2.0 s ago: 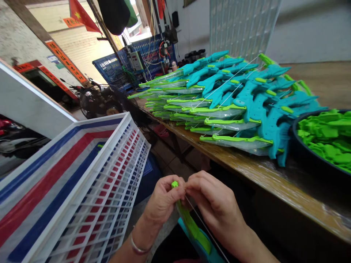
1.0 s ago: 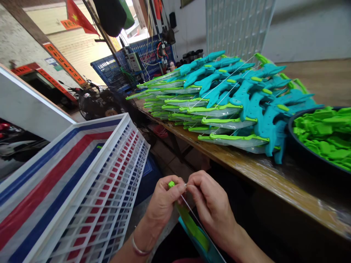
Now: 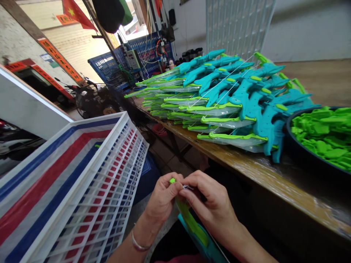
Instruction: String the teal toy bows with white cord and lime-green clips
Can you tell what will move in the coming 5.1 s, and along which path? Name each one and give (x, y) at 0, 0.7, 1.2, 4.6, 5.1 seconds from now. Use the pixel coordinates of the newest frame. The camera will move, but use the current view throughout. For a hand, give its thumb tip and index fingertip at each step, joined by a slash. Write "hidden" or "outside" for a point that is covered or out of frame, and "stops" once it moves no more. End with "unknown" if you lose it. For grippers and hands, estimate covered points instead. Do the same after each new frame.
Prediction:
teal and green toy bow: (199, 237) (204, 252) (197, 261) (58, 200) (64, 201)
white cord: (189, 191) (210, 224) (208, 233) hidden hidden
left hand: (183, 182)/(180, 191) (191, 184)/(186, 195) (184, 191)/(182, 202) (78, 199)/(76, 201) (75, 207)/(75, 192)
right hand: (184, 187)/(181, 188) (217, 183)/(221, 197) (203, 186)/(204, 196) unknown

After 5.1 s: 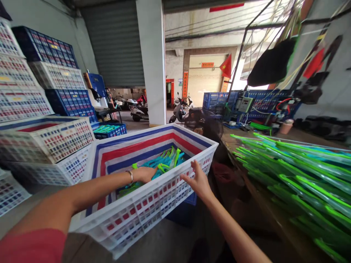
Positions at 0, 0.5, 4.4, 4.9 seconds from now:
left hand: (155, 184)/(159, 172) (153, 181)/(156, 175) outside unknown
right hand: (181, 176)/(190, 162) (156, 165)/(161, 166) unknown

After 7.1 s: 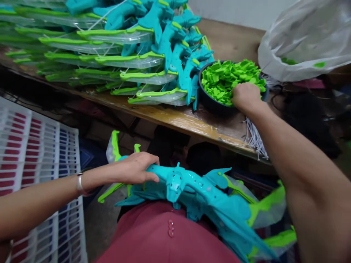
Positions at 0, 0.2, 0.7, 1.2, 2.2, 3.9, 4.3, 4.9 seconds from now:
teal and green toy bow: (177, 183) (177, 187) (182, 189) (186, 168) (192, 164) (145, 125) (149, 119) (164, 131)
lime-green clip: hidden hidden (227, 112) (217, 129) (197, 166) hidden hidden hidden
left hand: (158, 180)/(156, 172) (156, 193)/(161, 178) (173, 194)/(171, 193) (182, 170)/(180, 167) (197, 164)/(189, 162) (148, 115)/(166, 116) (153, 117)/(171, 115) (163, 129)/(183, 131)
right hand: (229, 91)/(232, 98) (234, 93)/(238, 94) (232, 112)/(234, 106) unknown

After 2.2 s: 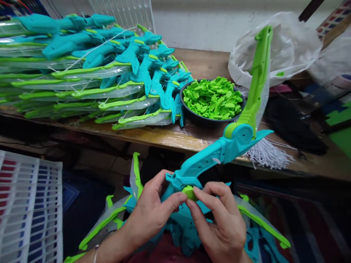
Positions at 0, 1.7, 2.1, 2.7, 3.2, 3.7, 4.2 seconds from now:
teal and green toy bow: (184, 191) (126, 156) (130, 149) (148, 157) (166, 167) (165, 174) (169, 191)
lime-green clip: hidden hidden hidden (182, 142) (175, 176) (170, 181) (165, 185)
left hand: (189, 191)/(181, 188) (130, 144)/(148, 141) (134, 145)/(153, 140) (147, 156)/(169, 154) (165, 157)/(176, 168) (162, 159)/(173, 175) (172, 173)/(180, 186)
right hand: (195, 199)/(193, 192) (203, 107)/(204, 107) (199, 109)/(199, 108) (190, 137)/(183, 140) (182, 178)/(181, 185) (176, 184)/(171, 185) (176, 195)/(163, 184)

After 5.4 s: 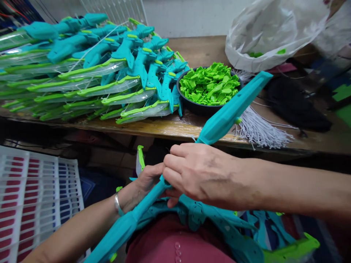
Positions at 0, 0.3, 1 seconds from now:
teal and green toy bow: (167, 181) (166, 179) (168, 167)
right hand: (167, 184)/(179, 186) (170, 187)/(166, 176) (244, 128)/(247, 129)

